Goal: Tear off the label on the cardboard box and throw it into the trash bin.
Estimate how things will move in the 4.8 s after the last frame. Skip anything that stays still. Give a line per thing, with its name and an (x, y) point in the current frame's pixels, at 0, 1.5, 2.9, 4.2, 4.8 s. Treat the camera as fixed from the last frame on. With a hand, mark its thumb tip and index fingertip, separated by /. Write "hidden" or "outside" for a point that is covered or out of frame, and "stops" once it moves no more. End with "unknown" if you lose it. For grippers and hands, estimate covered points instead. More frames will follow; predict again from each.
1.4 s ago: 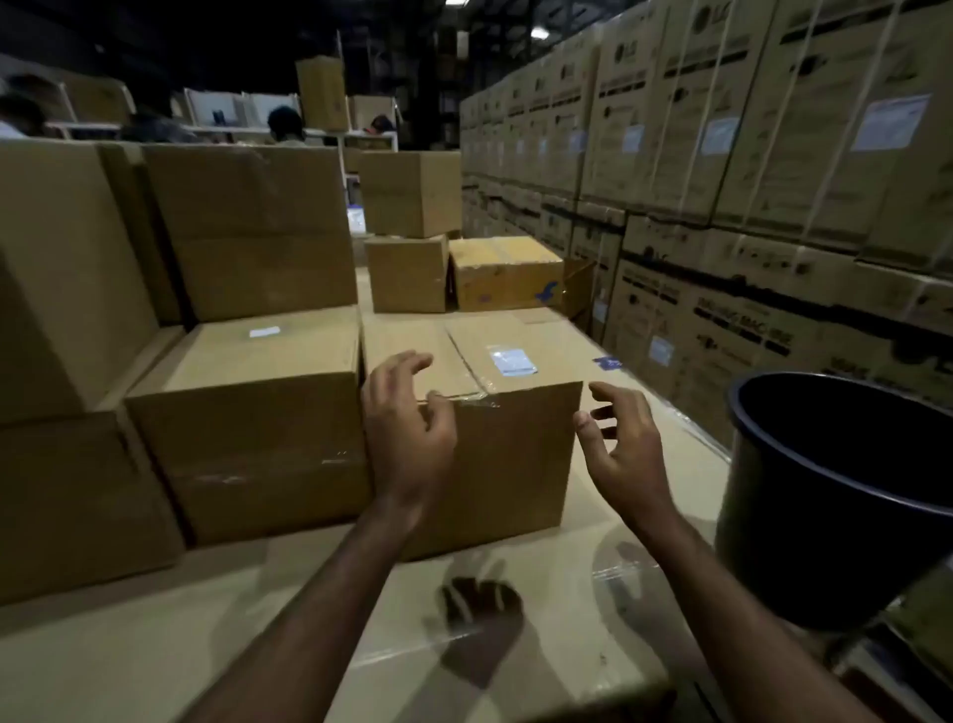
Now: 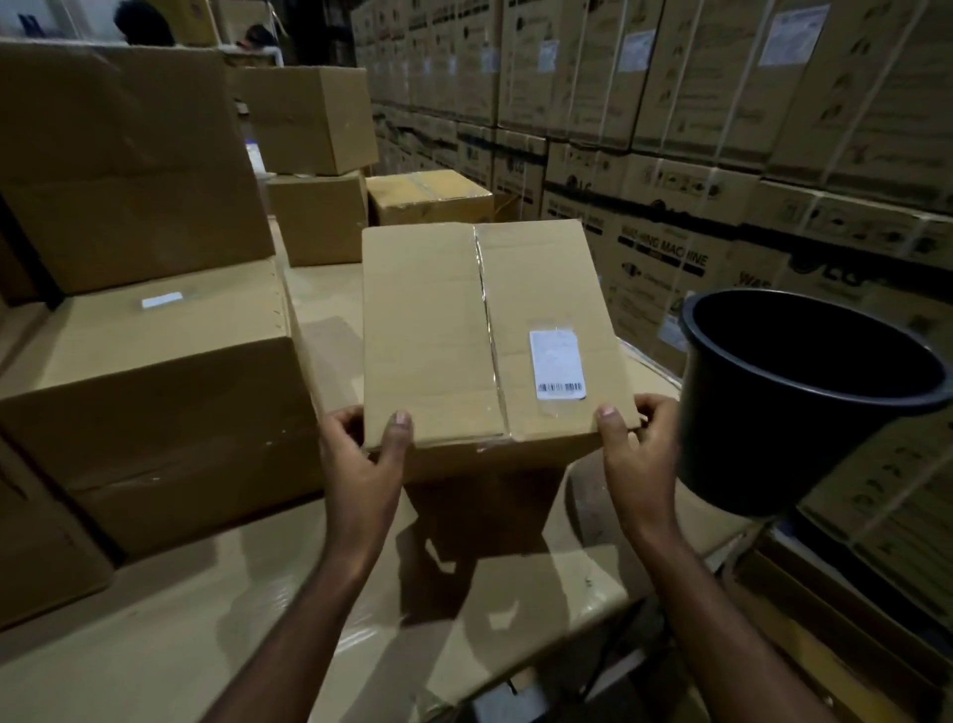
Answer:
white barcode label: (557, 364) (557, 364) (553, 381) (554, 381) (561, 390)
left hand: (404, 409)/(366, 406) (510, 297)/(500, 253) (514, 307)/(498, 259) (513, 305)/(498, 260) (510, 298)/(495, 256)
right hand: (606, 409)/(625, 405) (563, 336)/(578, 308) (565, 345)/(568, 342) (557, 367)/(565, 353) (560, 399)/(556, 371)

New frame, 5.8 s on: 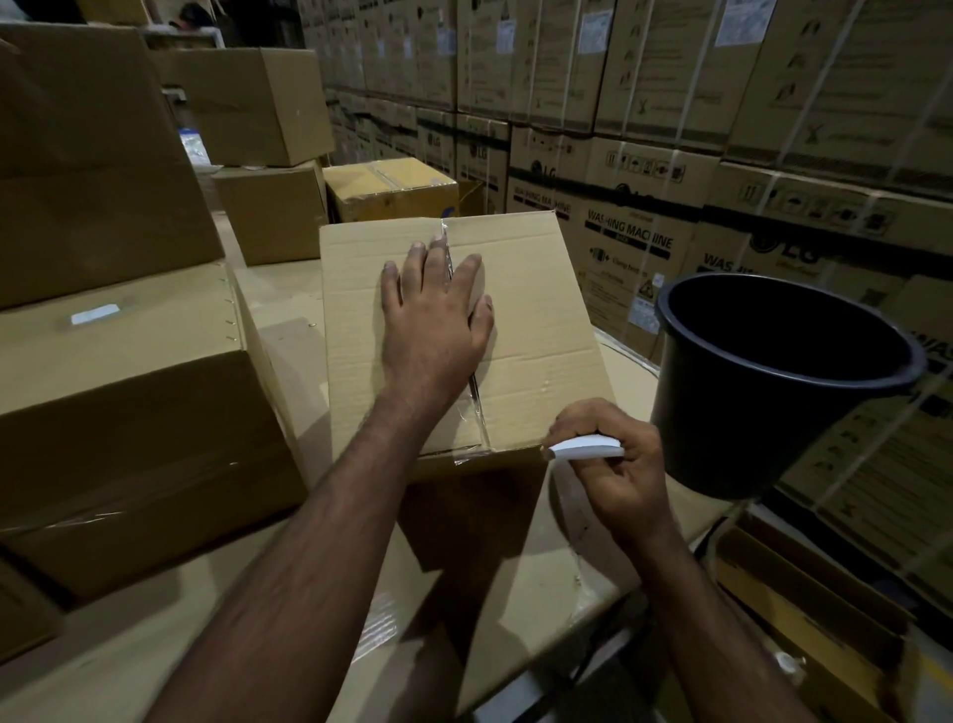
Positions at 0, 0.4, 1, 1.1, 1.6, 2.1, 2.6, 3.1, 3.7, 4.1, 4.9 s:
cardboard box with taped top seam: (463, 361) (463, 362) (462, 361) (461, 360) (463, 359) (466, 366) (469, 370) (467, 369) (463, 370) (458, 356) (463, 381)
white barcode label: (585, 449) (611, 435) (551, 425) (549, 427) (557, 414) (549, 430) (545, 457) (544, 449) (573, 408) (587, 367) (562, 330)
left hand: (483, 295)/(466, 251) (484, 296)/(466, 252) (510, 310)/(470, 246) (510, 312)/(470, 249) (509, 309)/(469, 247) (512, 313)/(470, 248) (513, 318)/(472, 250) (513, 318)/(472, 252) (509, 309)/(470, 245) (498, 295)/(474, 251) (513, 367)/(493, 308)
right hand: (563, 442)/(552, 443) (599, 420)/(583, 442) (537, 388)/(542, 346) (537, 390)/(541, 347) (553, 378)/(549, 343) (539, 406)/(545, 381) (534, 431)/(525, 391) (528, 419)/(529, 373) (555, 380)/(552, 343) (599, 360)/(572, 328) (571, 317)/(570, 303)

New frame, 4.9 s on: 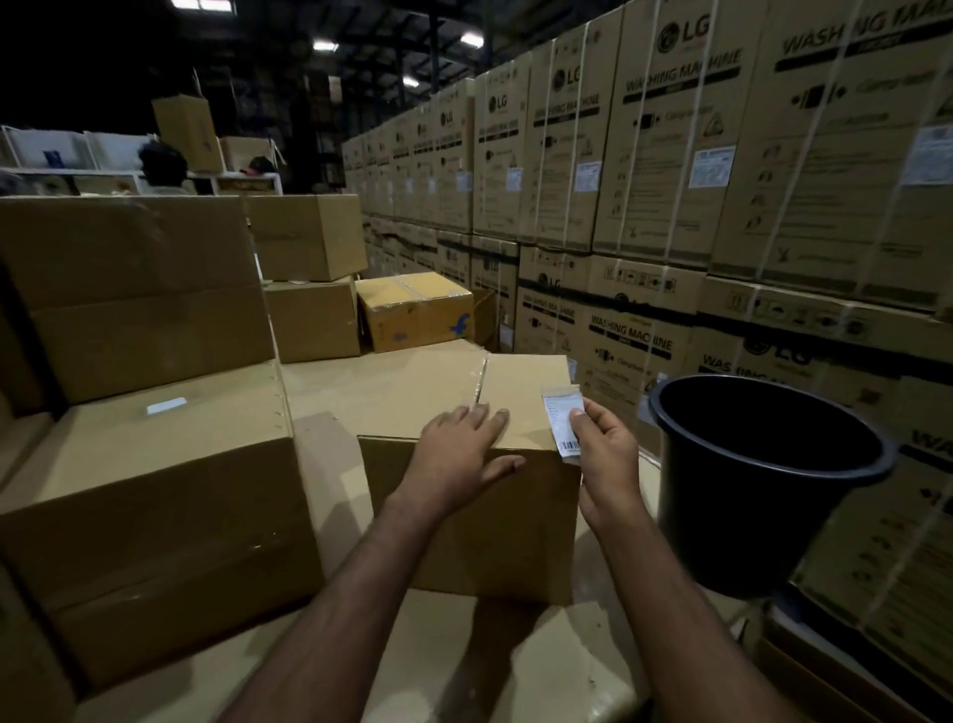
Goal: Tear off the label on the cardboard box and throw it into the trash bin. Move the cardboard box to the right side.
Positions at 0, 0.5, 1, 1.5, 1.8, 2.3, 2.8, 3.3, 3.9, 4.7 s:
cardboard box with taped top seam: (476, 470) (477, 472) (451, 459) (451, 459) (451, 459) (451, 459) (487, 462) (522, 428) (564, 397) (554, 403)
white barcode label: (564, 422) (583, 412) (761, 346) hidden hidden hidden hidden hidden hidden hidden
left hand: (522, 454)/(504, 403) (535, 444)/(511, 419) (676, 390)/(656, 368) (781, 410)/(758, 390) (749, 414)/(730, 390) (418, 389)/(429, 381) (399, 422)/(409, 407) (475, 413)/(475, 388) (533, 392)/(535, 358) (490, 391)/(499, 372)
right hand: (571, 411)/(570, 399) (595, 402)/(592, 401) (784, 335)/(785, 336) (804, 388)/(802, 379) (788, 389)/(783, 379) (475, 433)/(474, 416) (482, 457)/(482, 430) (535, 413)/(546, 389) (581, 367)/(605, 356) (549, 372)/(548, 361)

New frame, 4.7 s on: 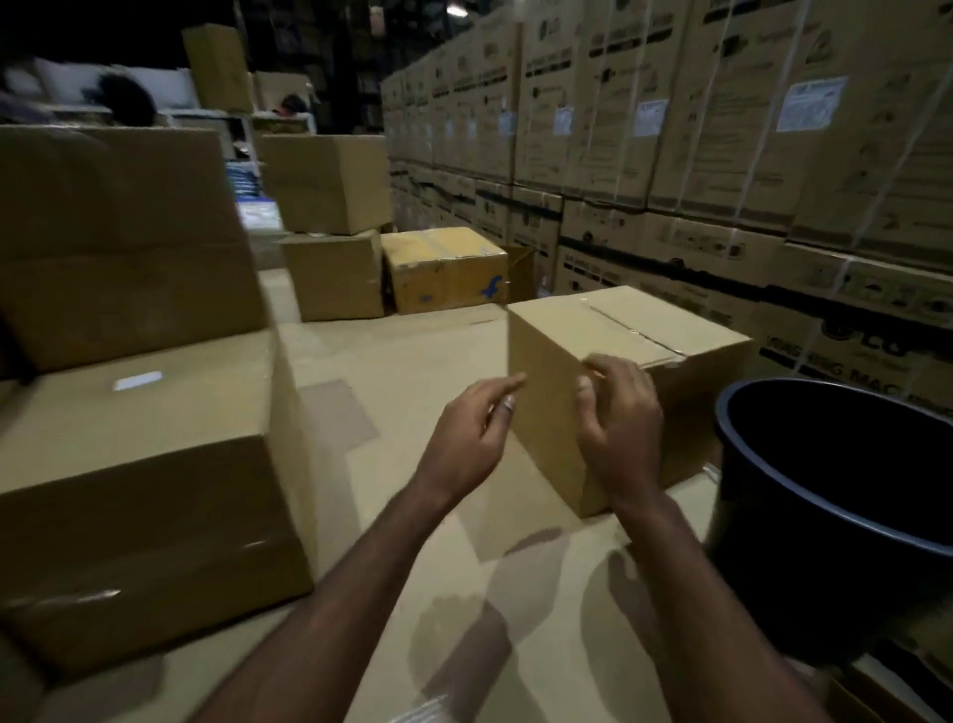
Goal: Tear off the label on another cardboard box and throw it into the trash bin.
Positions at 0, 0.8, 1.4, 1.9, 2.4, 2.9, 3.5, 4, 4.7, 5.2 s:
cardboard box with stapled edge: (149, 492) (149, 492) (253, 462) (262, 463) (361, 462) (523, 464) (485, 499) (489, 508) (515, 514) (519, 516)
left hand: (507, 395)/(521, 369) (23, 551)/(30, 506) outside outside (60, 485)/(49, 451) (320, 541)/(303, 486) (359, 656)/(287, 577) (365, 686)/(307, 586) (387, 374)/(378, 344) (394, 366)/(392, 352)
right hand: (585, 375)/(585, 359) (177, 539)/(166, 501) (242, 450)/(251, 419) (256, 388)/(312, 393) (365, 429)/(398, 438) (619, 556)/(621, 527) (678, 632)/(688, 541) (569, 503)/(572, 434) (553, 467)/(539, 416) (541, 464)/(536, 409)

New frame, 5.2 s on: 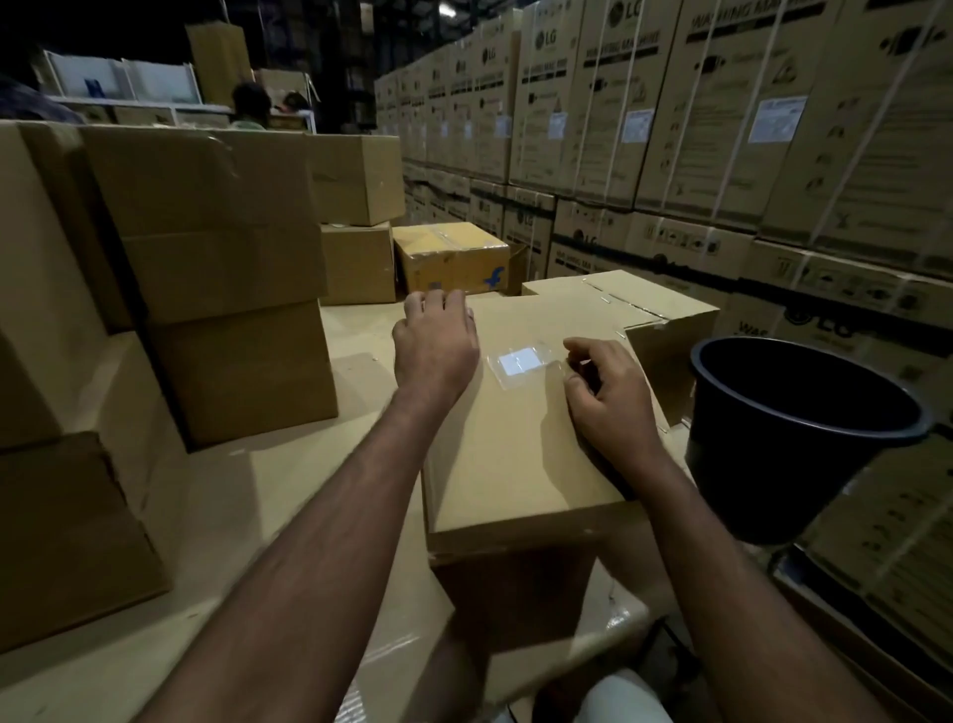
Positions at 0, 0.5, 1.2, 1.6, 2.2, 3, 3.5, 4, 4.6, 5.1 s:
small white taped label: (520, 361) (520, 361) (520, 361) (509, 352) (520, 363) (519, 366) (521, 381) (531, 397) hidden hidden
right hand: (573, 371)/(568, 335) (540, 337)/(537, 332) (539, 333)/(533, 318) (539, 337)/(524, 333) (545, 345)/(537, 341) (546, 359)/(535, 352) (547, 378)/(538, 379) (562, 382)/(554, 391) (535, 391)/(526, 355) (500, 396)/(504, 350)

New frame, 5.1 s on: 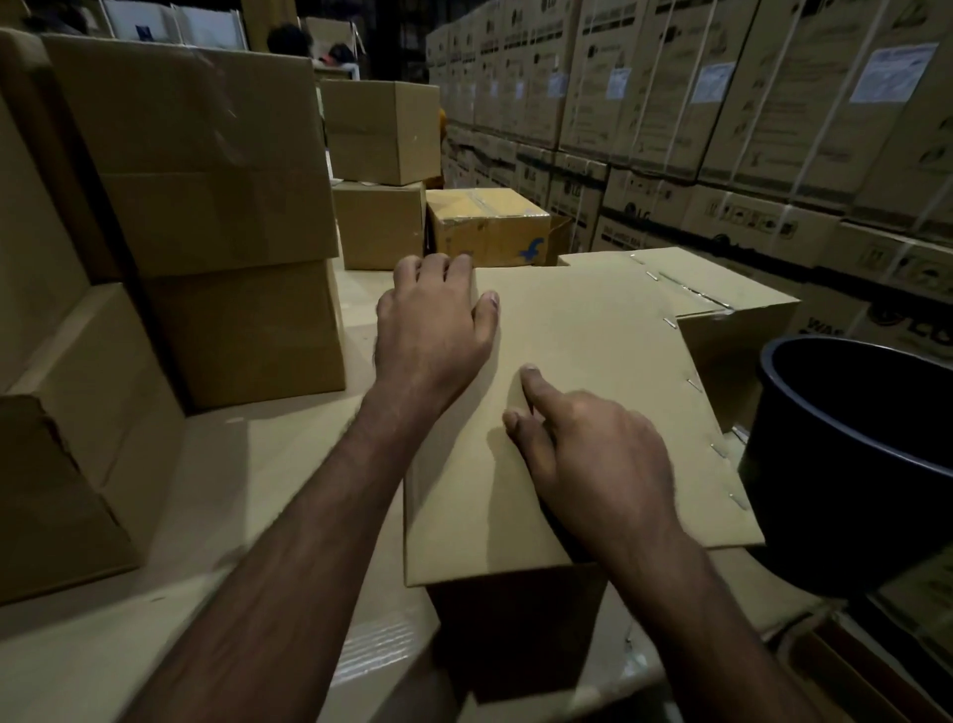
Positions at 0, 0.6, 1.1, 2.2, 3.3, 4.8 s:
cardboard box with stapled edge: (557, 459) (561, 460) (558, 456) (547, 453) (529, 428) (505, 396)
small white taped label: hidden hidden hidden hidden (565, 342) (931, 365)
left hand: (488, 290)/(463, 255) (488, 289)/(463, 255) (485, 285)/(460, 254) (484, 285)/(463, 253) (482, 334)/(475, 309) (856, 332)/(846, 332)
right hand: (506, 397)/(519, 336) (503, 409)/(510, 348) (514, 391)/(517, 338) (529, 347)/(520, 317) (579, 314)/(575, 295) outside

